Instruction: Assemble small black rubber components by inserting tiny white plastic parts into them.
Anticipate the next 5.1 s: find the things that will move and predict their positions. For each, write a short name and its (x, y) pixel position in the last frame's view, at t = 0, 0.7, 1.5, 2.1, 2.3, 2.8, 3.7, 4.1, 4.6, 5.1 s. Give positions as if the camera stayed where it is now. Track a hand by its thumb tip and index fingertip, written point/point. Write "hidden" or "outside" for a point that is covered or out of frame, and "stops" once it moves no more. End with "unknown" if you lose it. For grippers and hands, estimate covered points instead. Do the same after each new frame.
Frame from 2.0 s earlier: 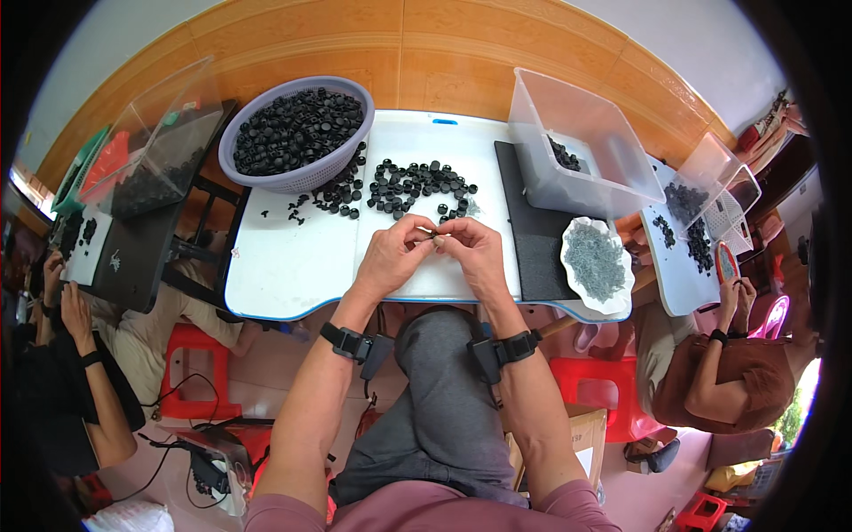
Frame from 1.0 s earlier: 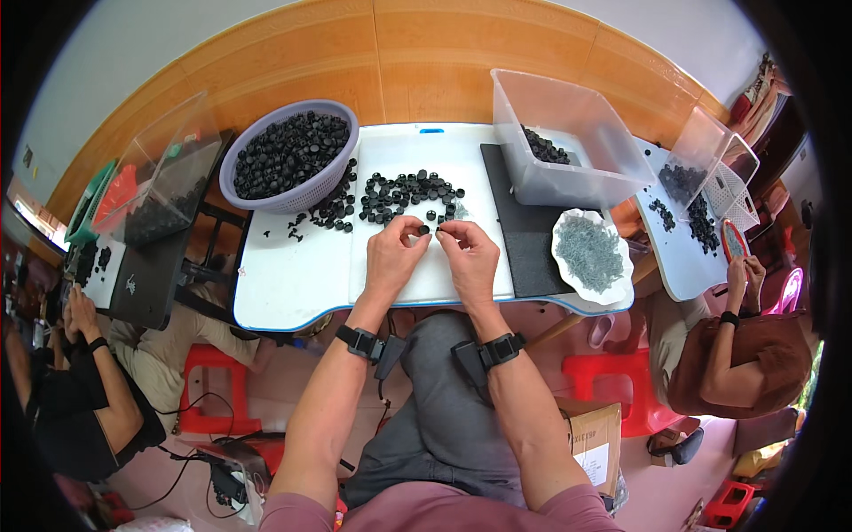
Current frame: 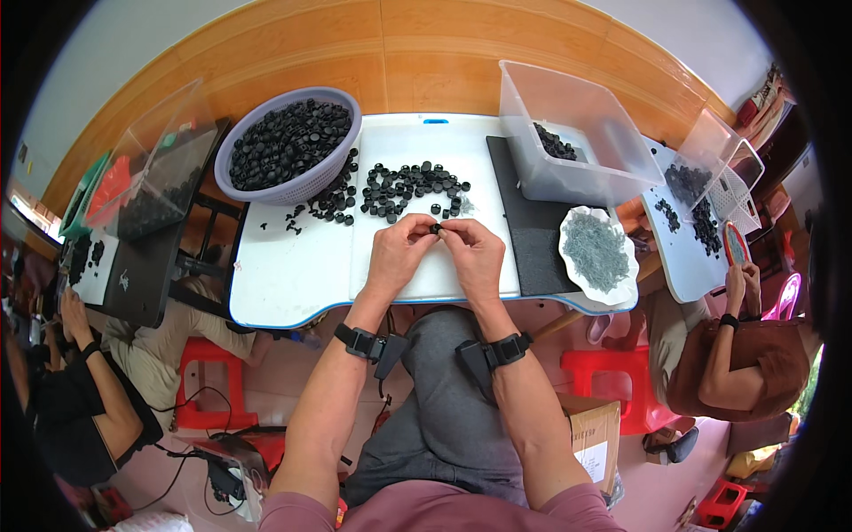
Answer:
left hand: (435, 236)/(432, 220) (436, 238)/(430, 227) (435, 239)/(431, 226) (435, 239)/(431, 226) (433, 241)/(431, 227) (429, 242)/(432, 229) (430, 242)/(430, 229) (434, 243)/(432, 232) (332, 147)/(325, 118) (443, 223)/(441, 210)
right hand: (444, 231)/(444, 225) (448, 230)/(448, 224) (445, 232)/(441, 225) (445, 233)/(441, 226) (444, 233)/(440, 228) (440, 237)/(434, 225) (435, 235)/(433, 230) (458, 229)/(458, 226) (479, 218)/(479, 214) (488, 216)/(486, 212)

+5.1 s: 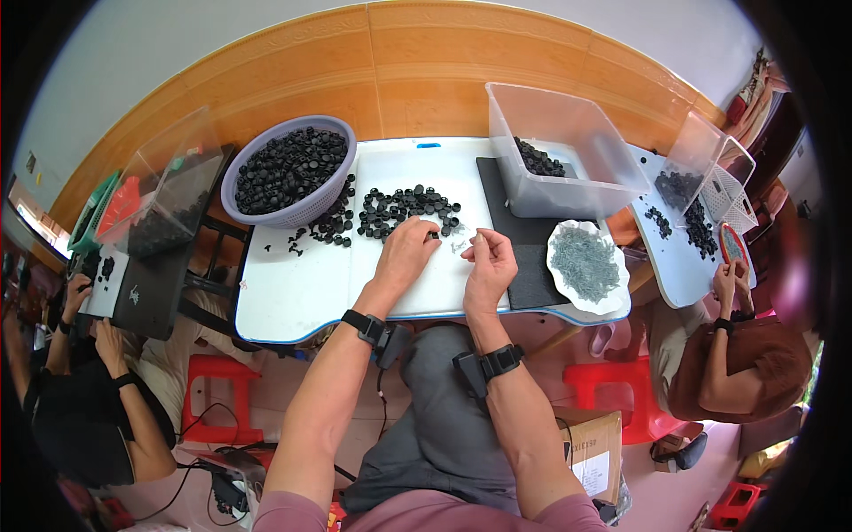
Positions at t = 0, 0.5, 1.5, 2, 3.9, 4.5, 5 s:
left hand: (437, 243)/(435, 231) (423, 257)/(421, 245) (434, 263)/(432, 256) stops
right hand: (479, 235)/(477, 231) (452, 255)/(456, 242) (445, 255)/(444, 252) (444, 259)/(442, 257) (444, 259)/(447, 255) stops

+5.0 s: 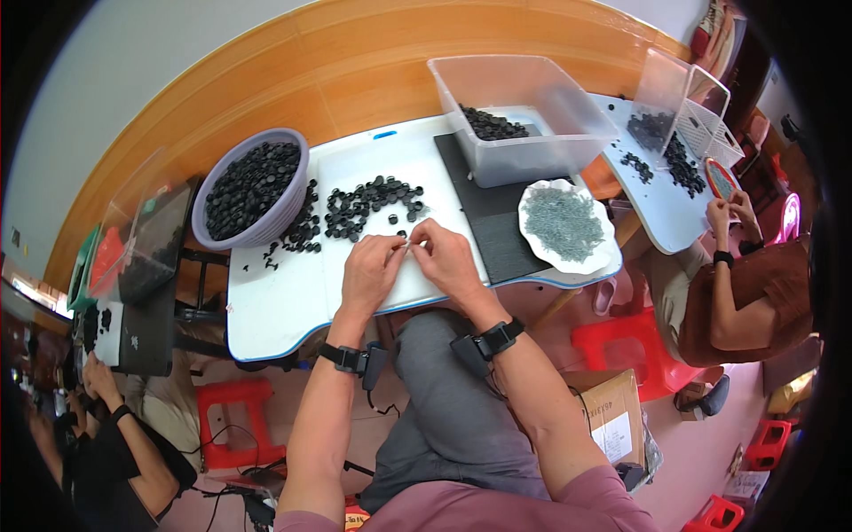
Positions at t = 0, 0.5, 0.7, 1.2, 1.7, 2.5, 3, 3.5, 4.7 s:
left hand: (401, 250)/(400, 243) (394, 240)/(393, 228) (391, 242)/(389, 232) (340, 234)/(336, 222) (366, 230)/(358, 225) (403, 257)/(398, 247) stops
right hand: (414, 246)/(417, 237) (424, 238)/(420, 232) (422, 240)/(419, 234) (432, 231)/(431, 224) unknown

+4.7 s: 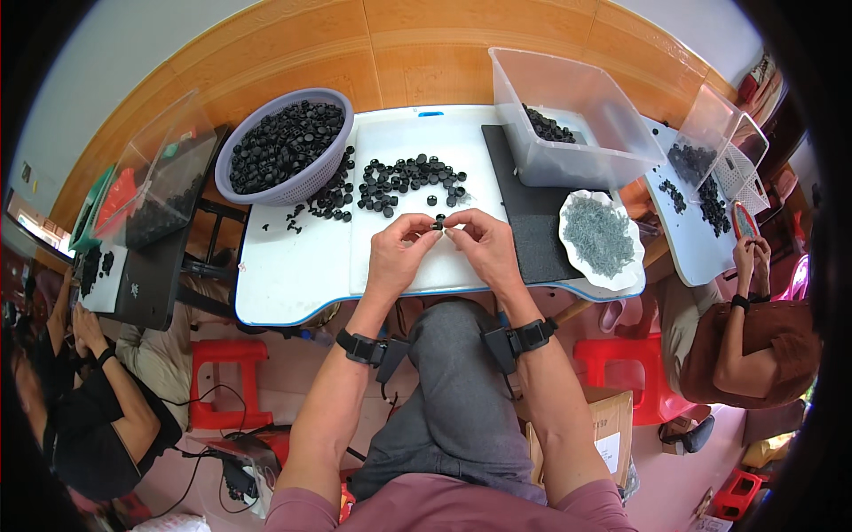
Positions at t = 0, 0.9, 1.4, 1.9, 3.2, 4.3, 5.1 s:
small black rubber insert: (437, 226) (442, 231) (446, 227) (454, 219) (447, 225) hidden hidden

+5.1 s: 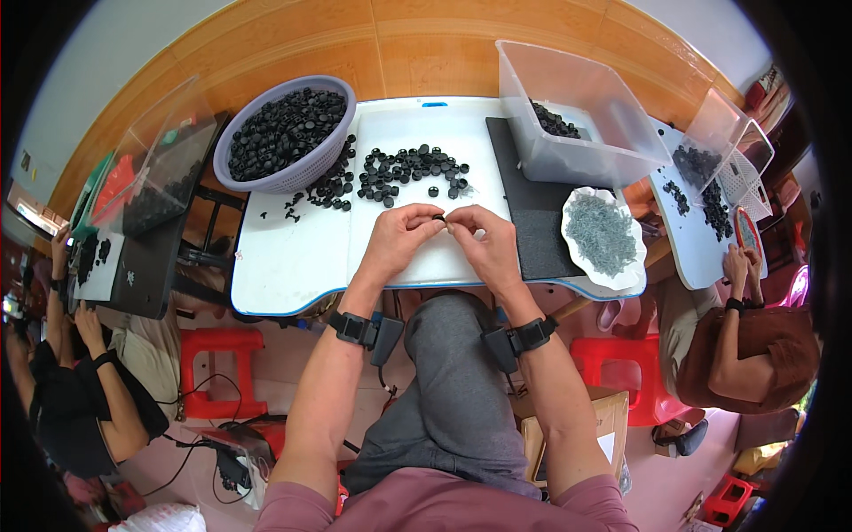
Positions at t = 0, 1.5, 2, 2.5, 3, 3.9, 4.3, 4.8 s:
black rubber cap: (433, 192) (433, 192) (433, 193) (428, 223) stops
left hand: (441, 226)/(442, 216) (410, 201)/(409, 184) (432, 200)/(427, 188) (414, 229)/(415, 211) (382, 206)/(381, 193) (404, 220)/(402, 208) (404, 219)/(406, 204) (421, 218)/(419, 203)
right hand: (453, 226)/(451, 217) (488, 204)/(488, 199) (457, 218)/(464, 218) (470, 210)/(471, 207) (474, 212)/(471, 206) (469, 214)/(467, 209) (461, 216)/(460, 210) (460, 217)/(461, 209)

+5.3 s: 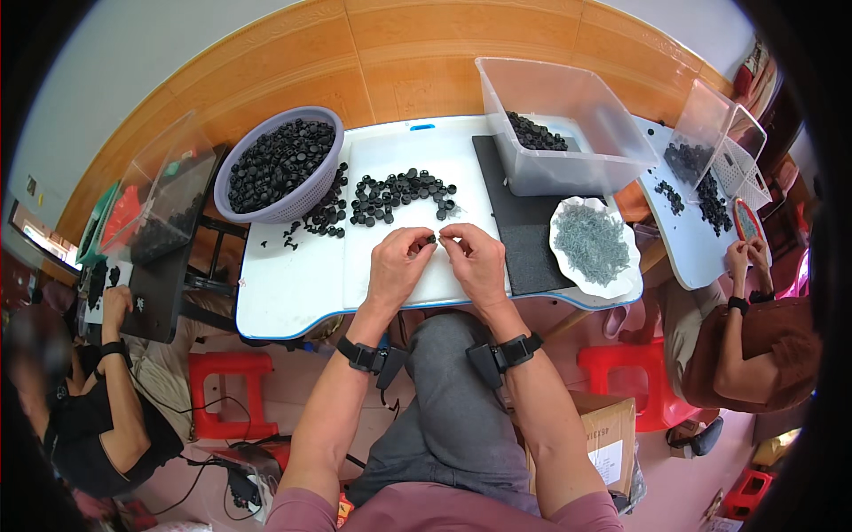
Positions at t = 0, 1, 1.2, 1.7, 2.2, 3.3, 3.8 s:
small black rubber insert: (431, 238) (430, 239) (429, 237) (440, 241) (448, 232) (436, 243) hidden

